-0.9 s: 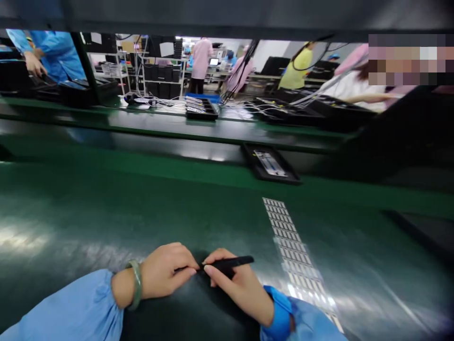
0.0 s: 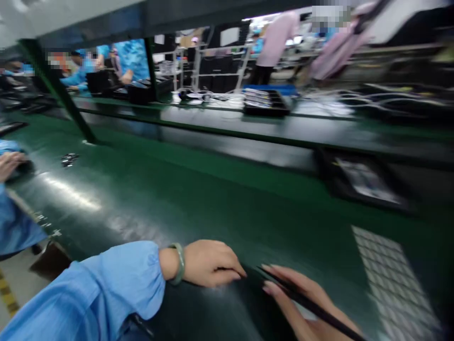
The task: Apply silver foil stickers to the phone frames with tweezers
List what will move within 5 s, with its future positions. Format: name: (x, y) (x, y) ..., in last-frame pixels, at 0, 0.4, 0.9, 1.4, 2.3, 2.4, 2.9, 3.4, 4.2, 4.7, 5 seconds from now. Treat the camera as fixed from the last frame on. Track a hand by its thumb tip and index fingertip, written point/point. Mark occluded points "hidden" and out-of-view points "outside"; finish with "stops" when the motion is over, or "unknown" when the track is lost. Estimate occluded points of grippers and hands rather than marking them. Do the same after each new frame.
black tweezers: outside hidden hidden outside (310, 284) (314, 285) (318, 313) (304, 312) (292, 340) outside outside
sheet of silver foil stickers: (394, 284) (394, 284) outside outside (315, 284) (314, 282) (304, 270) (297, 263) (302, 275) (295, 271) (289, 274)
left hand: (240, 280)/(247, 278) (245, 290)/(263, 290) outside outside (272, 279)/(268, 277) (274, 278)/(269, 278) (270, 277)/(271, 289) (273, 299)/(269, 298) (279, 301)/(255, 304) (273, 311)/(276, 295) (273, 286)/(273, 288)

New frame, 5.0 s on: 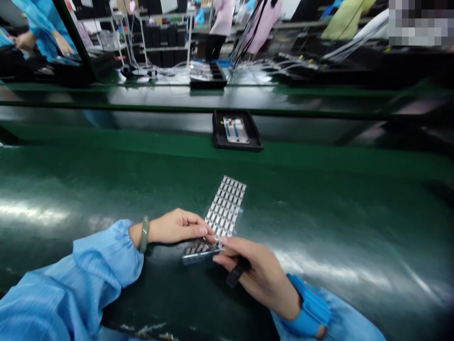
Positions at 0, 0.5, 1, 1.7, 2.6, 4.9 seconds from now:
black tweezers: (238, 271) (243, 263) (246, 247) (258, 219) (262, 216) hidden
sheet of silver foil stickers: (221, 216) (216, 206) (213, 198) (208, 199) (260, 205) (260, 205)
black tray with phone frame: (237, 130) (237, 130) (237, 130) (237, 130) (237, 130) (202, 122)
left hand: (210, 230)/(215, 230) (211, 241)/(217, 231) (214, 246)/(221, 218) (222, 254)/(226, 228) (228, 259)/(229, 229) (197, 145)/(196, 136)
right hand: (222, 250)/(217, 233) (227, 246)/(222, 229) (234, 240)/(226, 225) (238, 213)/(244, 219) (252, 204)/(253, 208) unknown

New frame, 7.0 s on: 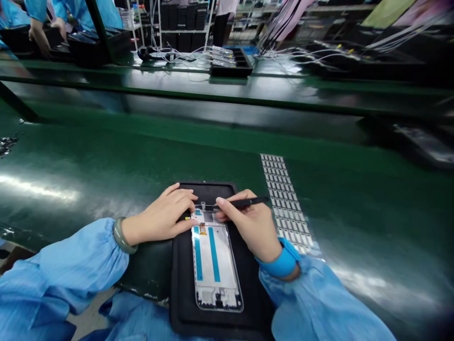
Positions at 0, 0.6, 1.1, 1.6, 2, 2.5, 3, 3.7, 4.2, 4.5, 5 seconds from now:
black tweezers: (240, 204) (236, 206) (235, 206) (235, 206) (236, 206) (235, 206) (234, 206) (241, 195) (233, 198) stops
left hand: (196, 222)/(194, 214) (196, 224)/(195, 218) (196, 224)/(195, 218) (196, 225)/(196, 219) (196, 225)/(196, 218) (196, 225)/(196, 219) (197, 224)/(203, 216) stops
right hand: (217, 196)/(226, 202) (215, 201)/(223, 208) (214, 200)/(222, 209) (214, 200)/(223, 209) (215, 199)/(223, 209) (214, 201)/(223, 209) (213, 200)/(223, 208) (217, 192)/(224, 191) (211, 197)/(218, 197) stops

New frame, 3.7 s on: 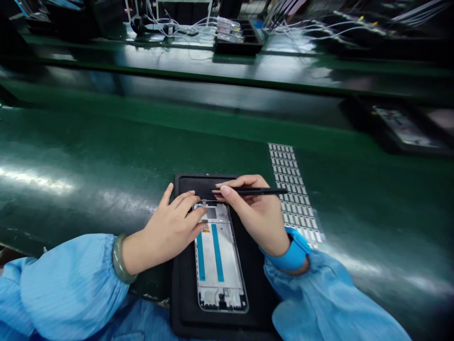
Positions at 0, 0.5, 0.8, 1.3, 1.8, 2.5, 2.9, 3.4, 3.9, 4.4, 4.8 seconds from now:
black tweezers: (250, 191) (240, 193) (241, 194) (238, 195) (236, 194) (241, 195) (237, 200) (236, 202) (230, 210) (240, 196) (235, 201)
left hand: (203, 222)/(206, 211) (203, 223)/(206, 212) (204, 223)/(207, 209) (203, 223)/(206, 209) (203, 223)/(206, 209) (203, 223)/(206, 209) (206, 227)/(206, 209) (206, 227)/(206, 209) (207, 229)/(206, 209) (206, 233)/(207, 209) (207, 234)/(208, 209)
right hand: (222, 188)/(230, 186) (215, 192)/(223, 192) (215, 192)/(224, 192) (214, 192)/(221, 193) (213, 192)/(219, 192) (215, 192)/(222, 192) (214, 196)/(219, 196) (215, 198)/(219, 197) (213, 200)/(212, 202) (217, 193)/(223, 194) (214, 196)/(218, 196)

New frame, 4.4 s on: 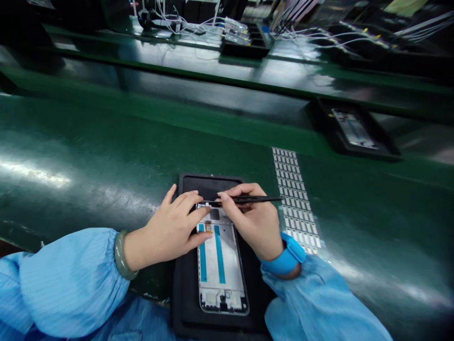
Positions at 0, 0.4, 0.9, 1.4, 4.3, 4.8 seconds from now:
black tweezers: (245, 199) (240, 203) (236, 200) (235, 197) hidden hidden
black tray with phone frame: (220, 256) (218, 254) (221, 254) (221, 254) (217, 205) (182, 102)
left hand: (209, 234)/(210, 210) (209, 235)/(211, 210) (208, 235)/(210, 210) (208, 235)/(210, 210) (256, 231)/(246, 218) (175, 124)/(170, 116)
right hand: (222, 194)/(228, 195) (218, 197)/(222, 198) (216, 195)/(219, 197) (215, 194)/(218, 195) unknown

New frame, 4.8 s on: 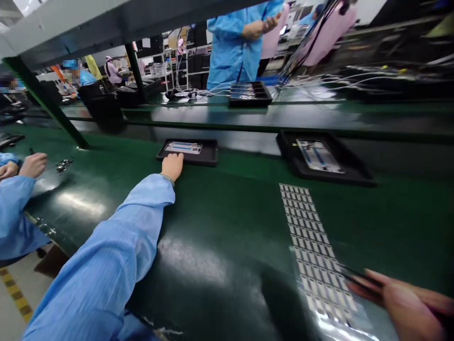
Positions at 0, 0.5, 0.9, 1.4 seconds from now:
black tweezers: hidden outside outside (445, 339)
left hand: (186, 165)/(182, 159) (208, 177)/(209, 163) (338, 336)/(343, 296) outside/(349, 309)

